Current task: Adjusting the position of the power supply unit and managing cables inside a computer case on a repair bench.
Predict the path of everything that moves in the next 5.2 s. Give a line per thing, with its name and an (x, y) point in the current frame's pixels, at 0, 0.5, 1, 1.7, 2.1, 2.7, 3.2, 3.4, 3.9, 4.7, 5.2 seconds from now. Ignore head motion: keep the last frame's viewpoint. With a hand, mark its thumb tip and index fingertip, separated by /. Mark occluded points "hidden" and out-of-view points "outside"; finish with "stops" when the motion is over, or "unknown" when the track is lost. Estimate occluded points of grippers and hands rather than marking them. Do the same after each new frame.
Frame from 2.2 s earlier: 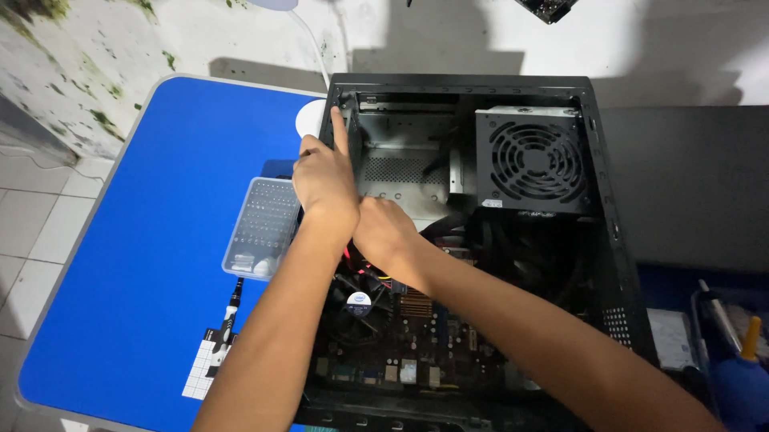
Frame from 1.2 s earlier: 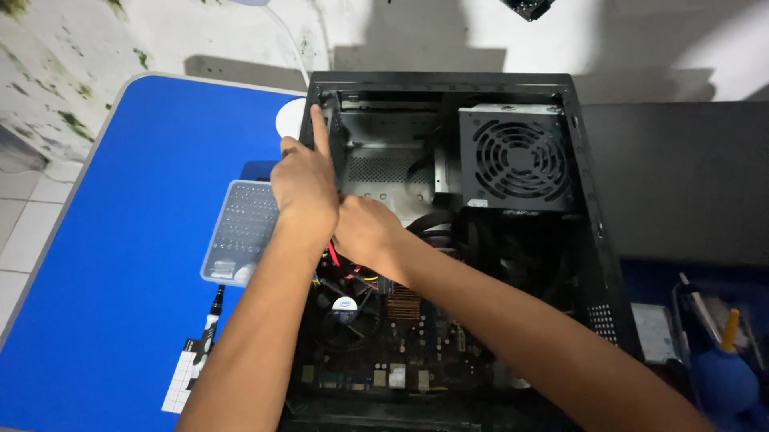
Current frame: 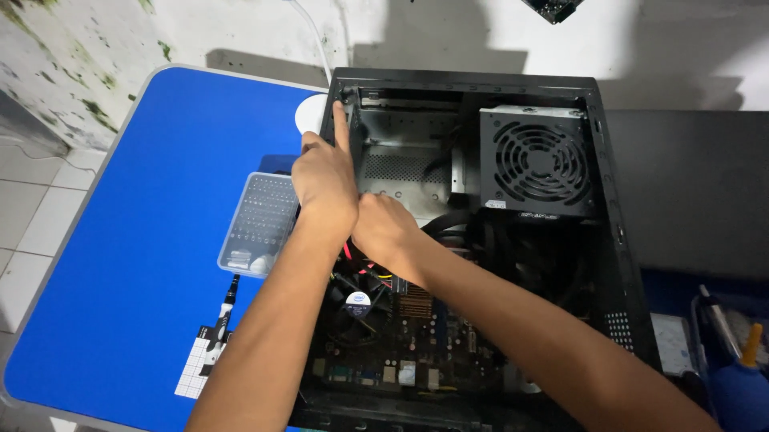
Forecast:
black power supply cable bundle: (490, 235) (490, 235) (490, 235) (490, 235) (490, 235) (490, 235) (534, 264) (533, 266) (535, 256) (542, 268) (538, 272)
left hand: (328, 187)/(332, 107) (330, 185)/(333, 107) (331, 188)/(333, 108) (378, 185)/(375, 125) (436, 199)/(448, 173) (513, 255)/(520, 250) (483, 293)/(519, 257) (496, 280)/(515, 254) (512, 256)/(505, 260) (508, 243)/(509, 248) (500, 242)/(514, 243)
right hand: (358, 220)/(362, 234) (343, 228)/(355, 233) (341, 232)/(354, 233) (395, 212)/(397, 205) (449, 202)/(448, 200) (539, 246)/(541, 241) (560, 265)/(564, 272) (563, 260)/(568, 276) (549, 259)/(561, 272) (543, 292)/(544, 262) (530, 278)/(546, 257)

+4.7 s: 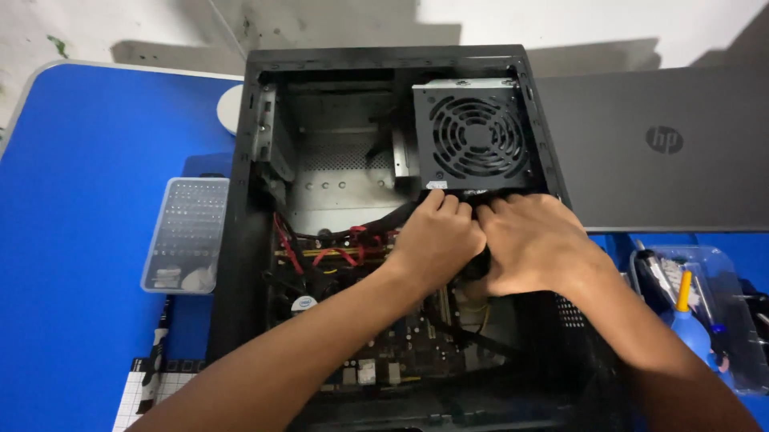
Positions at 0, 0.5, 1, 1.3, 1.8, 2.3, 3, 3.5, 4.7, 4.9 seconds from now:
black power supply cable bundle: (481, 250) (480, 254) (457, 229) (458, 221) (458, 222) (450, 225) (450, 239) (440, 244) (424, 258) (426, 257)
left hand: (456, 222)/(458, 228) (448, 222)/(461, 222) (407, 209)/(410, 214) (416, 215)/(416, 211) (417, 205)/(406, 210) (416, 207)/(397, 207) (435, 254)/(423, 246) (426, 300)/(421, 302) (432, 340)/(413, 338) (441, 348)/(433, 345)
right hand: (493, 269)/(492, 237) (481, 255)/(495, 232) (488, 249)/(492, 228) (491, 247)/(485, 229) (491, 248)/(479, 223) (455, 253)/(466, 228) (445, 302)/(473, 303) (492, 326)/(484, 342) (455, 312)/(460, 307) (453, 307)/(459, 301)

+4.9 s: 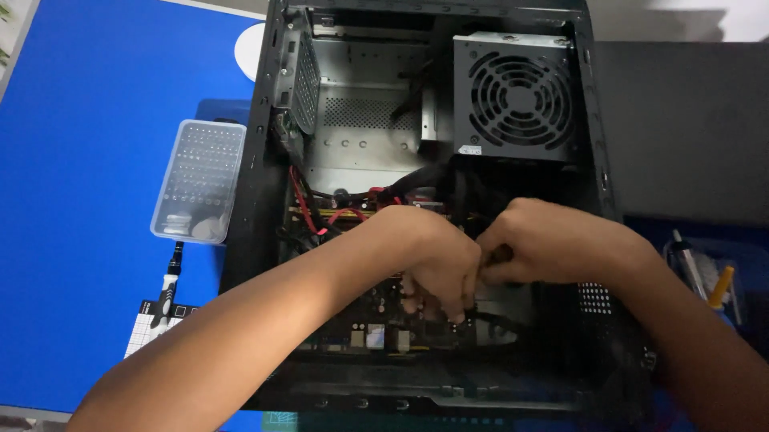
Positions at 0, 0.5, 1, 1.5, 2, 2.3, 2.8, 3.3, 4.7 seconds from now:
black power supply cable bundle: (473, 221) (470, 209) (476, 209) (470, 204) (463, 203) (461, 204) stops
left hand: (460, 321)/(450, 317) (448, 263)/(439, 272) (442, 255)/(431, 266) (438, 251)/(425, 267) (440, 261)/(416, 273) (433, 259)/(408, 271) (443, 268)/(420, 265) (444, 283)/(432, 257) (430, 271)/(425, 254)
right hand: (475, 281)/(481, 276) (468, 259)/(480, 249) (484, 251)/(484, 246) (483, 244)/(486, 243) (476, 243)/(484, 244) (472, 240)/(479, 241) (478, 244)/(488, 244) (474, 243)/(480, 248) (476, 241)/(475, 241)

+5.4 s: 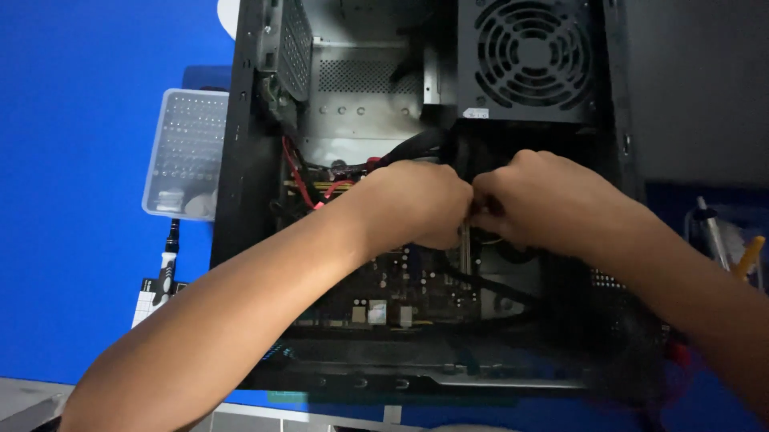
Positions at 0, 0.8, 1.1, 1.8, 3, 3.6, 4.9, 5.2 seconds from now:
black power supply cable bundle: (471, 170) (484, 177) (475, 183) (481, 182) (481, 172) (489, 169) stops
left hand: (451, 223)/(432, 226) (450, 211)/(447, 224) (433, 219)/(435, 228) (452, 227)/(439, 249) (471, 240)/(450, 242) (474, 215)/(461, 221) (444, 192)/(425, 195) (450, 213)/(449, 205)
right hand: (489, 220)/(489, 210) (495, 245)/(512, 243) (494, 231)/(510, 234) (494, 231)/(510, 224) (486, 221)/(504, 218) (481, 217)/(501, 219) (498, 168)/(497, 171) (494, 178)/(497, 172)

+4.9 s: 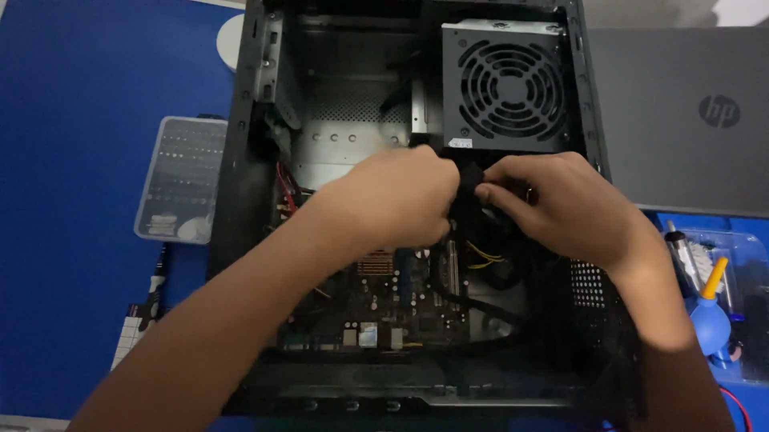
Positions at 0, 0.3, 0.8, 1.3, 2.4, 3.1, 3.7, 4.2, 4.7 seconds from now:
black power supply cable bundle: (470, 194) (469, 193) (475, 203) (473, 204) (468, 212) (453, 210) (451, 202) (457, 196) (454, 203)
left hand: (430, 217)/(412, 220) (437, 237)/(436, 229) (434, 245)/(433, 255) (440, 251)/(435, 253) (417, 274)/(410, 280) (393, 293)/(409, 269) (406, 280)/(403, 267) (435, 246)/(420, 250) (433, 261)/(422, 275)
right hand: (480, 195)/(480, 198) (477, 204)/(480, 198) (497, 234)/(497, 240) (486, 241)/(476, 237) (497, 283)/(470, 266) (469, 270)/(454, 259) (471, 245)/(470, 233) (462, 251)/(475, 226) (473, 244)/(467, 219)

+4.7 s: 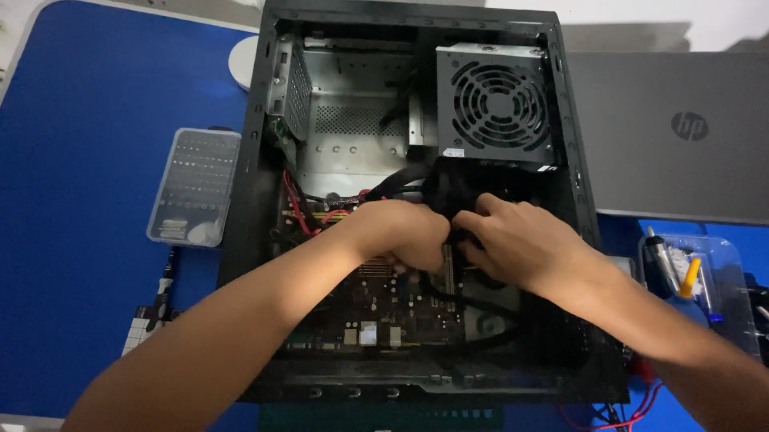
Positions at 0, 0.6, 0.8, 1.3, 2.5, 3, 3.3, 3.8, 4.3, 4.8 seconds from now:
black power supply cable bundle: (451, 206) (458, 203) (460, 199) (456, 199) (460, 197) (463, 197) (465, 195) (468, 209) (483, 205) (479, 194)
left hand: (431, 260)/(420, 274) (456, 248)/(435, 246) (457, 249)/(436, 246) (452, 247)/(435, 247) (448, 239)/(437, 241) (447, 229)/(436, 235) (446, 228)/(436, 237) (447, 234)/(441, 242) (465, 232)/(454, 233) (531, 255)/(520, 254)
right hand: (468, 245)/(463, 222) (475, 239)/(468, 215) (479, 242)/(464, 220) (467, 246)/(465, 241) (476, 235)/(477, 237) (478, 249)/(469, 240) (476, 242)/(469, 235) (477, 197)/(471, 194) (497, 171)/(485, 165) (522, 149)/(501, 142)

